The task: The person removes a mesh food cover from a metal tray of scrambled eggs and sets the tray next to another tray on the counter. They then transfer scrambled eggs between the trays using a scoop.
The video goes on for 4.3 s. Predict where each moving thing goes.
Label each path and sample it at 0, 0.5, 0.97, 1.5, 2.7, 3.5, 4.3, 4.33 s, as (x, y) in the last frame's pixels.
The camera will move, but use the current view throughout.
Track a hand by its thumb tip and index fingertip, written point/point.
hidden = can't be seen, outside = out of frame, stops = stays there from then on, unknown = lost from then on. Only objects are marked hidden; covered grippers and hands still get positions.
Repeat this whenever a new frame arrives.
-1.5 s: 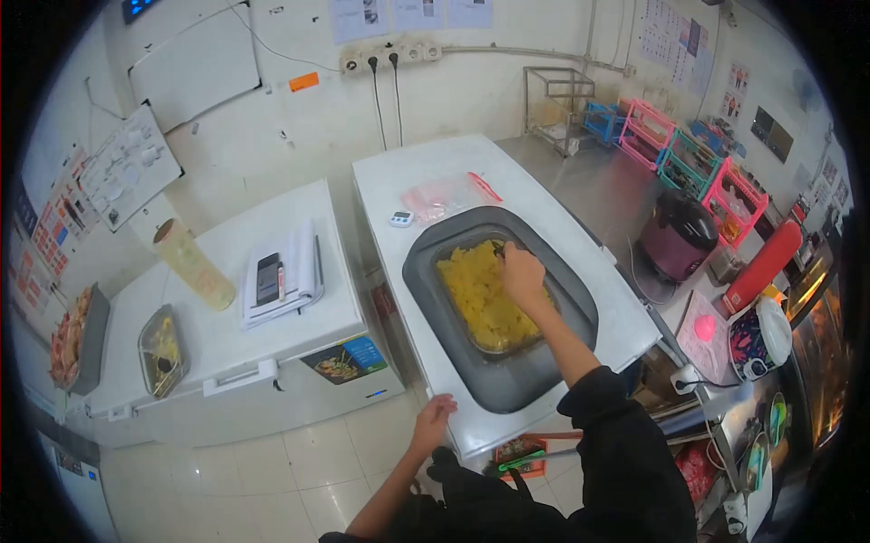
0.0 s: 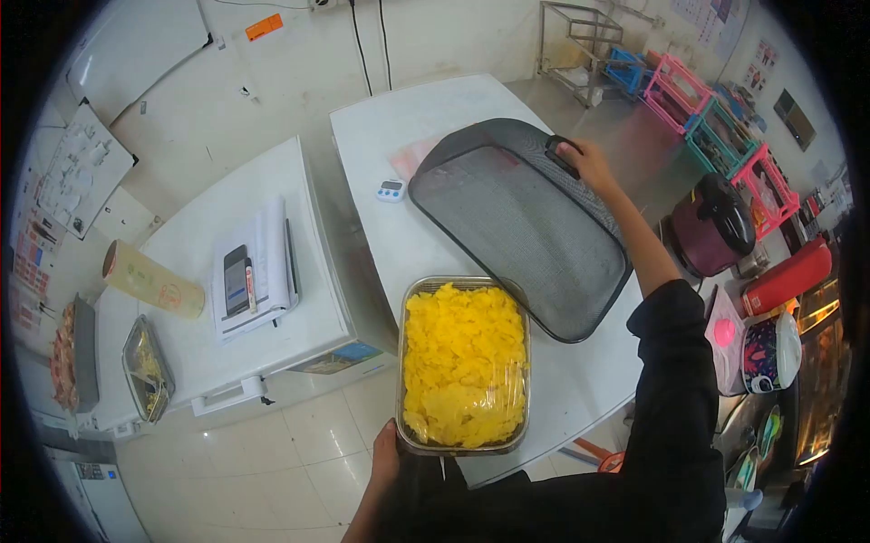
dark mesh food cover: (523, 224) (506, 190) (491, 183) stops
metal tray full of scrambled eggs: (465, 365) (464, 365) (463, 363) (409, 397) (171, 380) (162, 350) stops
clear plastic wrap sheet: (465, 380) (465, 380) (465, 380) (465, 380) (465, 380) (465, 380) (194, 365) (194, 365)
left hand: (390, 423)/(405, 419) (399, 412)/(408, 402) (396, 382)/(403, 381) (346, 430)/(351, 425) (138, 393)/(147, 391) (140, 404)/(144, 395) (136, 399)/(135, 398) (136, 400)/(136, 399)
right hand: (561, 145)/(561, 153) (527, 127)/(526, 132) (540, 320)/(546, 318) (465, 398)/(459, 396) (170, 364)/(180, 376) (157, 365)/(174, 367) (158, 393)/(171, 386) (158, 393)/(171, 386)

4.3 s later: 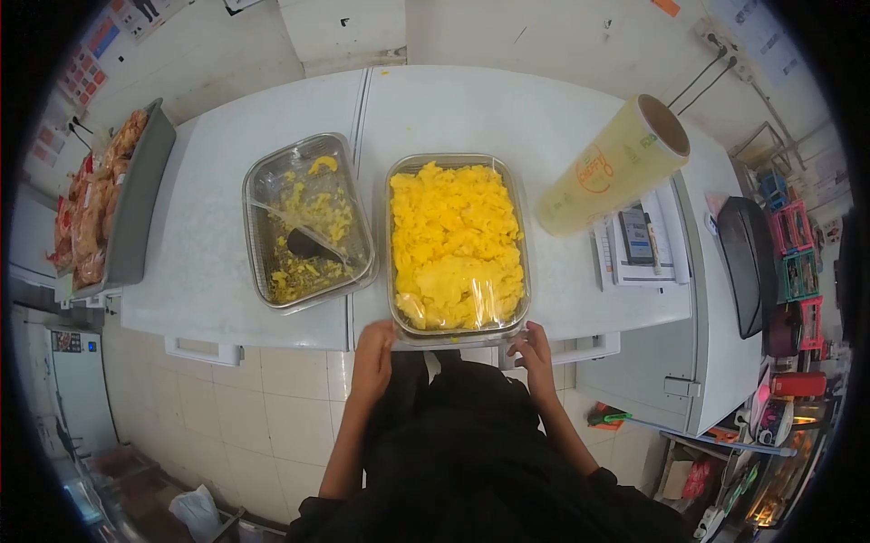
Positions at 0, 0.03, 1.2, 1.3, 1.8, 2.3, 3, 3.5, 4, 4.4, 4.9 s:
black scoop: (307, 244) (307, 244) (307, 244) (307, 244) (295, 239) (288, 244) (463, 267) (441, 292) (426, 296) (425, 293) (435, 281)
clear plastic wrap sheet: (458, 265) (458, 265) (467, 240) (453, 220) stops
left hand: (393, 338)/(390, 335) (392, 339)/(390, 337) (480, 229)/(495, 225) (353, 247)/(368, 216) (259, 305)/(259, 291) (268, 301)/(271, 289) (391, 347)/(397, 336) (401, 321)/(403, 324) (402, 321)/(404, 320) (384, 319)/(404, 321) (328, 328)/(348, 336)
right hand: (520, 342)/(524, 324) (520, 341)/(524, 324) (511, 326)/(512, 317) (398, 325)/(391, 313) (300, 246)/(295, 229) (293, 258)/(292, 227) (468, 298)/(453, 257) (438, 330)/(443, 293) (422, 314)/(431, 294) (395, 319)/(431, 303) (413, 307)/(442, 280)

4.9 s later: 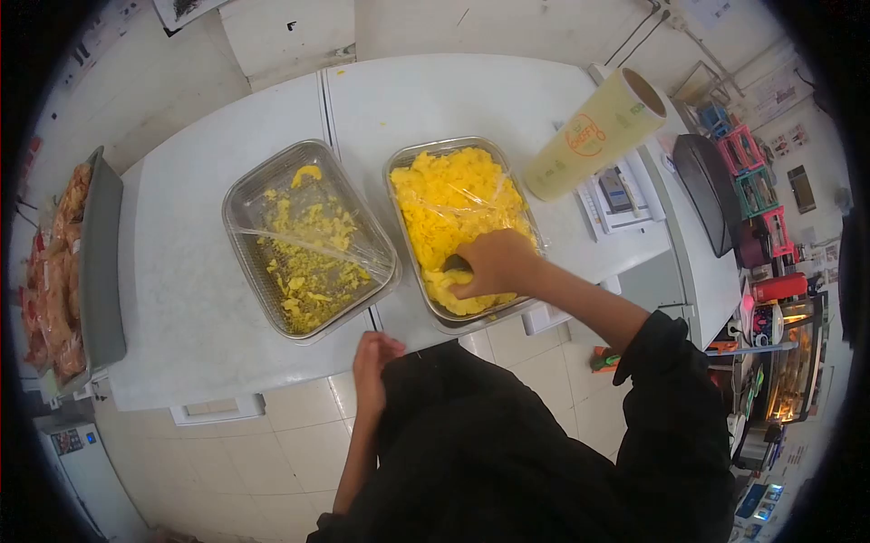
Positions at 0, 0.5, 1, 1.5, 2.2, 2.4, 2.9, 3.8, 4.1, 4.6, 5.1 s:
black scoop: (457, 265) (478, 247) (285, 241) (358, 209) (492, 278) (478, 283) (462, 284) (464, 280) (472, 276) (461, 280) (479, 262)
left hand: (372, 340)/(390, 342) (280, 354)/(276, 344) (291, 345)/(280, 333) (348, 348)/(342, 335) (441, 316)/(437, 319) (442, 315)/(437, 317) (442, 315)/(437, 318) (430, 324)/(437, 314) (432, 324)/(438, 316) (439, 331)/(435, 314) (421, 333)/(433, 323)
right hand: (458, 293)/(473, 261) (453, 236)/(474, 237) (295, 275)/(297, 234) (390, 228)/(386, 197) (505, 313)/(510, 276) (496, 310)/(501, 286) (473, 296)/(480, 284) (456, 310)/(475, 280) (466, 300)/(483, 271) (459, 311)/(476, 281) (477, 287)/(485, 255)

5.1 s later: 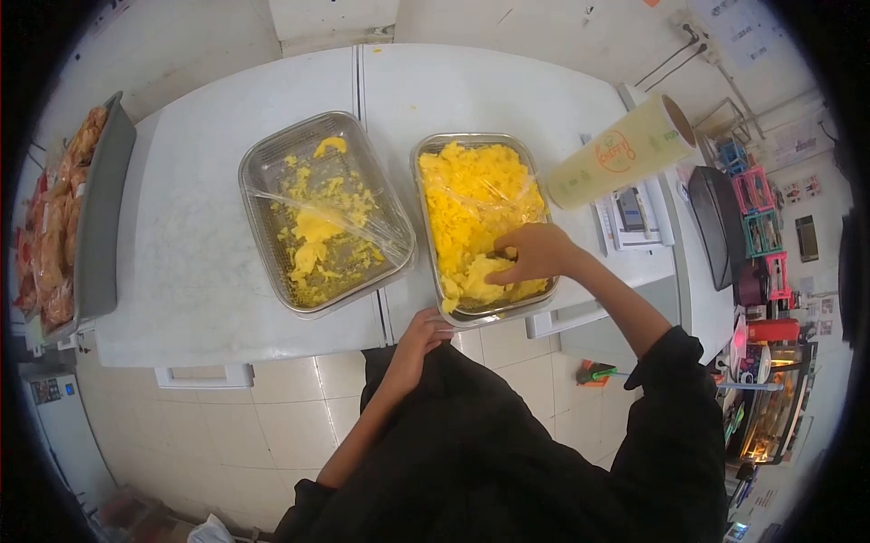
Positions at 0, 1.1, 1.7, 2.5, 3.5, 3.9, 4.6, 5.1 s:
black scoop: (500, 258) (373, 190) (538, 252) (500, 279) (506, 254) (389, 240) (370, 183) (546, 277)
left hand: (431, 322)/(442, 314) (402, 335)/(402, 321) (433, 322)/(429, 312) (445, 306)/(448, 308) (383, 341)/(397, 327) (292, 322)/(285, 316) (349, 322)/(356, 318) (451, 319)/(449, 324)
right hand: (495, 283)/(504, 253) (386, 223)/(386, 171) (554, 292)/(546, 247) (510, 309)/(520, 280) (523, 251)/(528, 266) (417, 234)/(412, 246) (408, 226)/(404, 209) (552, 308)/(552, 303)

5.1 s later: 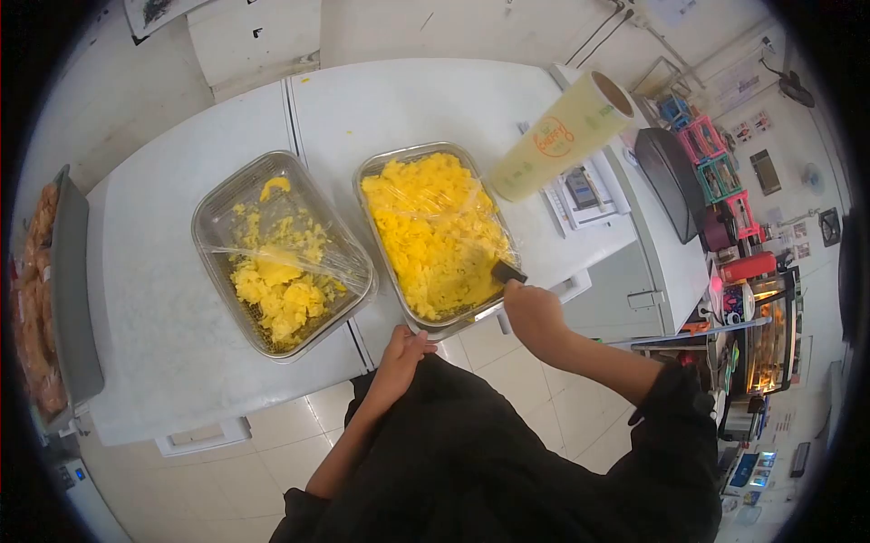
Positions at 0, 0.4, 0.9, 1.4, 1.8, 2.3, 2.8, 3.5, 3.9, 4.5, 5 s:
black scoop: (507, 274) (468, 277) (433, 296) (443, 290) (486, 261) (284, 299) (236, 250) (250, 276) (252, 282) (251, 309) (248, 266)
left hand: (423, 334)/(422, 339) (417, 323)/(420, 335) (417, 324)/(420, 334) (415, 324)/(419, 332) (366, 352)/(372, 345) (286, 360)/(276, 356) (284, 354)/(278, 354) (281, 351)/(275, 352) (280, 351)/(275, 353) (269, 348)/(266, 351) (271, 349)/(269, 350)
right hand: (518, 303)/(517, 298) (479, 306)/(480, 306) (461, 314)/(460, 308) (457, 290)/(457, 287) (495, 262)/(501, 280) (296, 295)/(304, 311) (276, 271)/(265, 245) (273, 299)/(268, 282) (275, 302)/(272, 287) (282, 313)/(275, 301) (269, 290)/(270, 281)

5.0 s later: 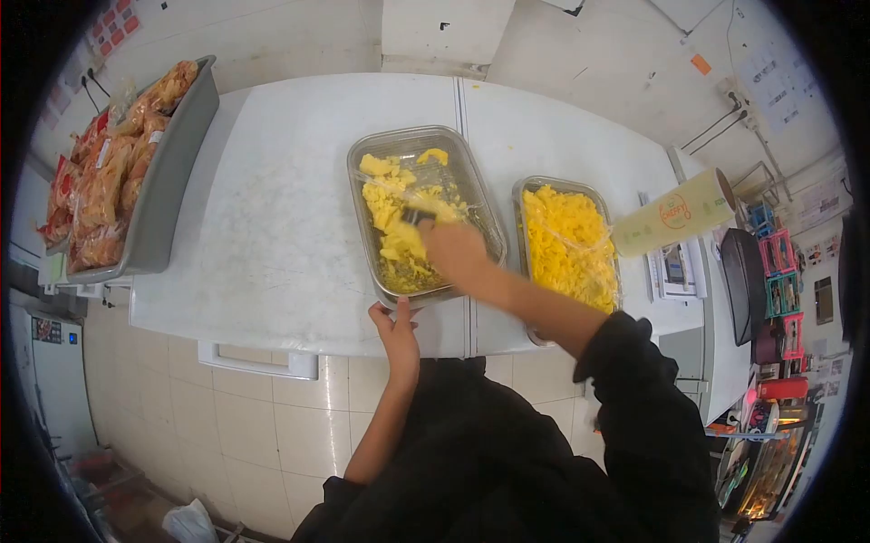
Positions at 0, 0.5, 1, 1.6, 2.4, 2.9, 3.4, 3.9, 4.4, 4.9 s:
black scoop: (417, 217) (437, 233) (416, 275) (604, 287) (551, 302) (564, 310) (597, 295) (515, 237) (404, 206) (433, 163)
left hand: (401, 299)/(391, 302) (408, 301)/(397, 305) (407, 300)/(394, 302) (521, 339)/(515, 333) (542, 325)/(534, 327) (541, 325)/(531, 333) (542, 326)/(534, 331) (402, 330)/(405, 328) (405, 289)/(382, 276) (406, 293)/(384, 280)
right hand: (430, 246)/(433, 238) (455, 263)/(454, 253) (432, 297)/(432, 292) (616, 320)/(616, 306) (568, 328)/(561, 302) (569, 307)/(568, 309) (604, 290)/(599, 310) (531, 225)/(523, 261) (416, 204)/(411, 215) (431, 210)/(447, 163)

